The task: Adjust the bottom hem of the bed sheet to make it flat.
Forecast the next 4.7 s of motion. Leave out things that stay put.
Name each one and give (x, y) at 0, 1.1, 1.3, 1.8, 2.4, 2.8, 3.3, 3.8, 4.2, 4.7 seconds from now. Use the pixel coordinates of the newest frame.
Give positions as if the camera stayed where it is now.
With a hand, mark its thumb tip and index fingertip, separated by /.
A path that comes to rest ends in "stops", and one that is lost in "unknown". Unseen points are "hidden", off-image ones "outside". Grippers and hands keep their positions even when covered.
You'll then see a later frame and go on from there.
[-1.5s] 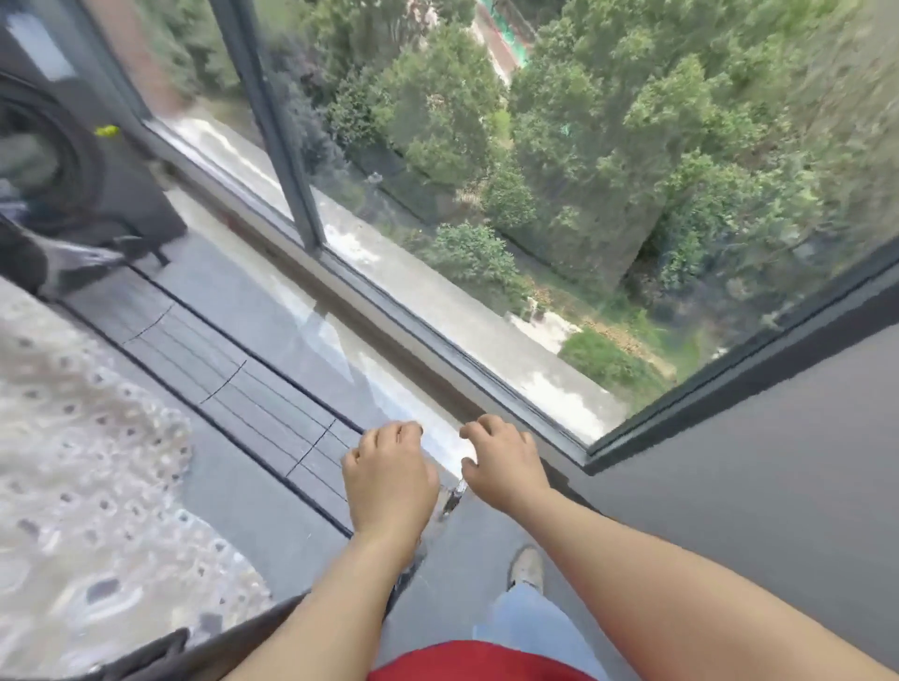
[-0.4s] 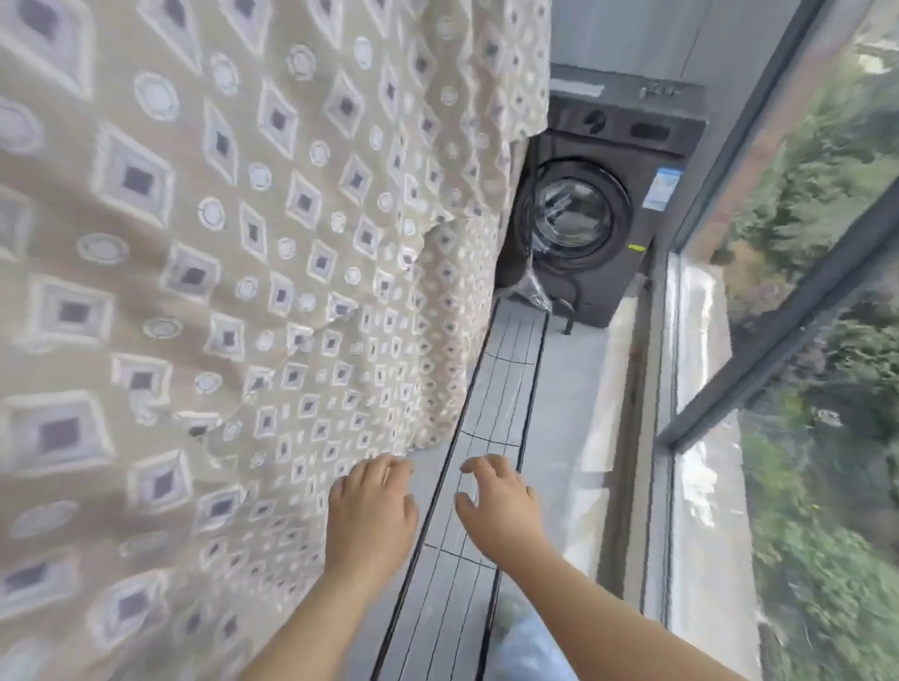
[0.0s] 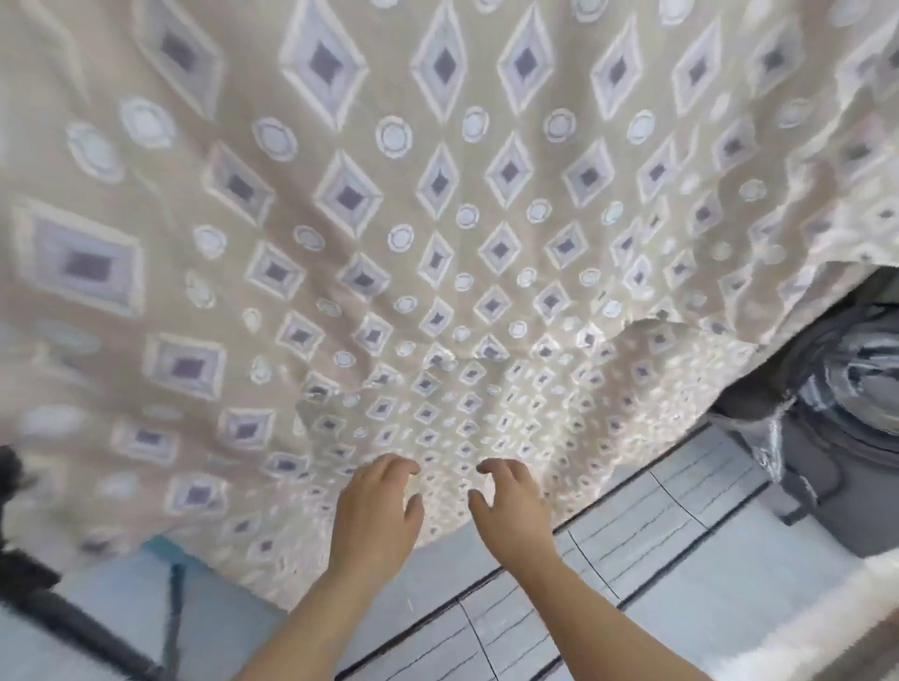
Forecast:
beige diamond-patterned bed sheet: (435, 239) (384, 186) (377, 178) (320, 233) (322, 290) (356, 310) (387, 311) (375, 300) (397, 276) (374, 291)
left hand: (416, 498)/(420, 467) (181, 451)/(173, 451) (162, 474)/(153, 440) (6, 625)/outside outside outside/(179, 629) (225, 630)/(225, 608) (301, 566)/(293, 601) (406, 473)/(408, 477) (345, 487)/(338, 498)
right hand: (473, 486)/(475, 462) (329, 386)/(318, 368) (353, 432)/(320, 384) (233, 467)/(202, 482) (266, 549)/(263, 570) (275, 602)/(274, 600) (429, 457)/(436, 476) (473, 467)/(475, 464) (501, 486)/(496, 486) (538, 432)/(538, 439)

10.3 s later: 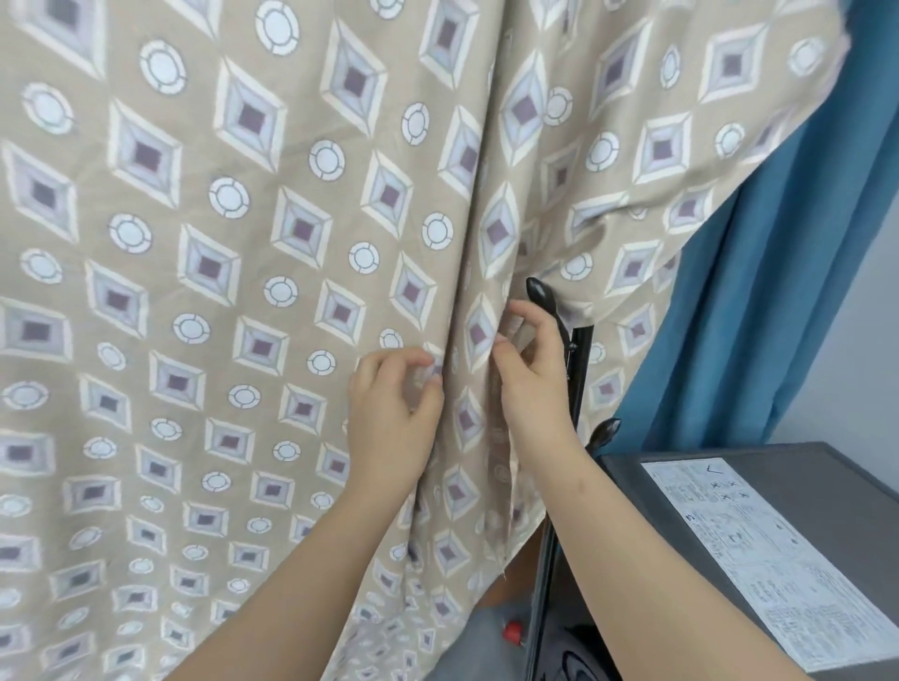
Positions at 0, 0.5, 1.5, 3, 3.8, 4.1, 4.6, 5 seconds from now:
beige diamond-patterned bed sheet: (323, 295) (319, 272) (364, 299) (366, 404) (349, 405) (359, 399) (351, 395) (349, 397)
left hand: (437, 376)/(438, 357) (458, 344)/(393, 287) (550, 428)/(475, 347) (457, 561)/(442, 581) (463, 556)/(449, 570) (492, 552)/(486, 535) (469, 531)/(445, 560) (367, 612)/(368, 599)
right hand: (491, 333)/(495, 298) (486, 309)/(471, 275) (569, 395)/(569, 392) (572, 548)/(565, 574) (572, 563)/(568, 566) (554, 519)/(577, 498) (571, 535)/(580, 549) (461, 581)/(477, 589)

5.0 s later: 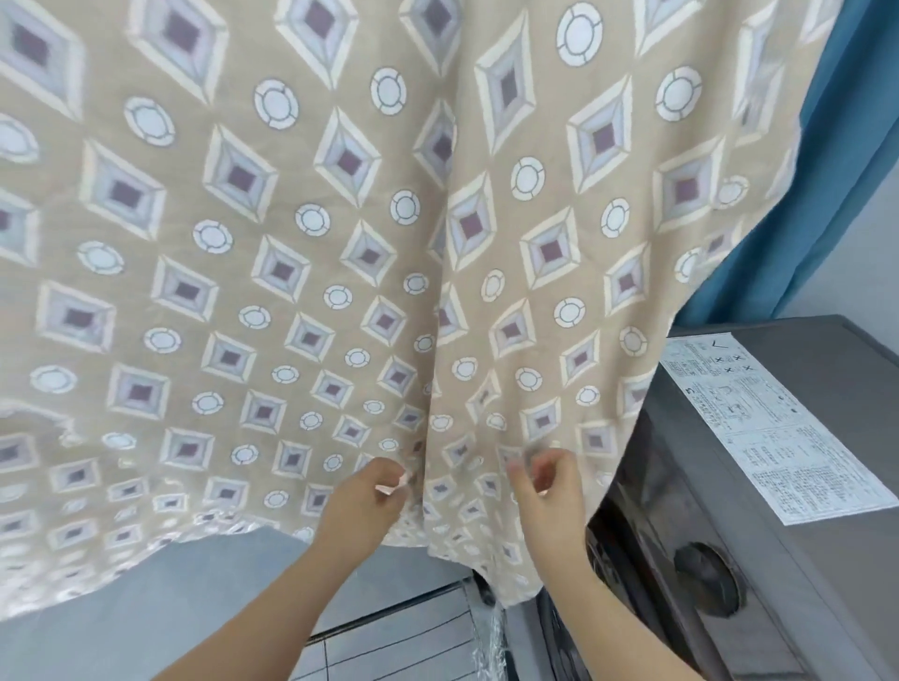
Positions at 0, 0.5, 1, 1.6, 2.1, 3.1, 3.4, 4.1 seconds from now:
beige diamond-patterned bed sheet: (365, 274) (331, 322) (331, 322) (351, 427) (359, 416) (364, 405) (354, 406) (301, 395)
left hand: (408, 490)/(408, 479) (297, 530)/(299, 545) (330, 522)/(345, 522) (297, 474)/(307, 460) (305, 486)/(302, 481) (292, 540)/(290, 537) (315, 570)/(312, 565) (235, 554)/(238, 548)
right hand: (508, 461)/(527, 468) (395, 554)/(394, 562) (377, 519)/(365, 520) (423, 515)/(429, 489) (442, 494)/(439, 492) (441, 530)/(440, 524) (357, 557)/(355, 553) (334, 575)/(337, 537)

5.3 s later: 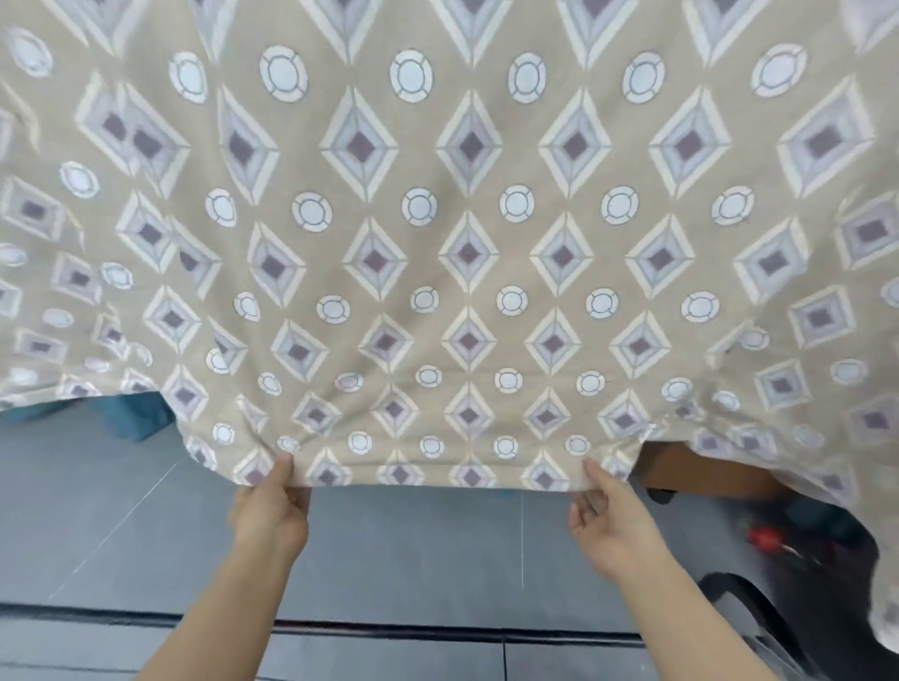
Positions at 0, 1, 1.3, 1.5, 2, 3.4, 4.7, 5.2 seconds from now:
beige diamond-patterned bed sheet: (457, 239) (490, 274) (445, 295) (445, 295) (445, 295) (199, 306) outside outside
left hand: (293, 452)/(283, 444) (432, 465)/(433, 465) (426, 462)/(430, 459) (351, 473)/(357, 471) outside outside outside unknown
right hand: (573, 460)/(580, 456) (579, 478)/(577, 475) (516, 458)/(516, 458) (451, 440)/(451, 440) (4, 335)/outside (68, 392)/(43, 394) outside unknown

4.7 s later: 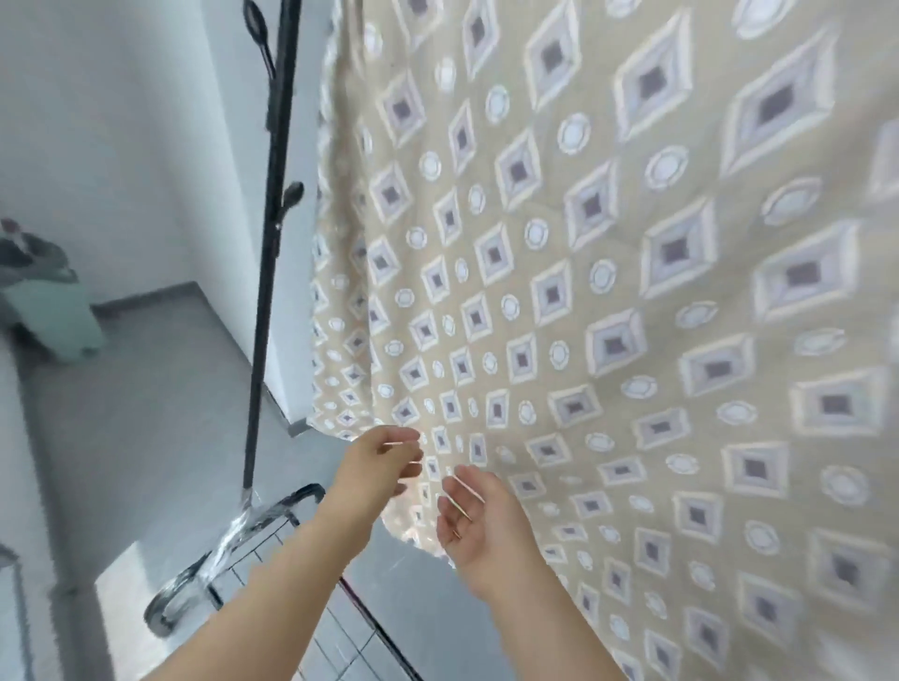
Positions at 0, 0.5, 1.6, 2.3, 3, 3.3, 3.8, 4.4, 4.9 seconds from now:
beige diamond-patterned bed sheet: (618, 309) (618, 309) outside outside outside outside outside outside outside
left hand: (414, 442)/(422, 435) (398, 24)/(413, 18) outside outside outside outside outside outside outside
right hand: (455, 472)/(449, 473) (481, 71)/(475, 62) outside outside outside outside outside outside outside

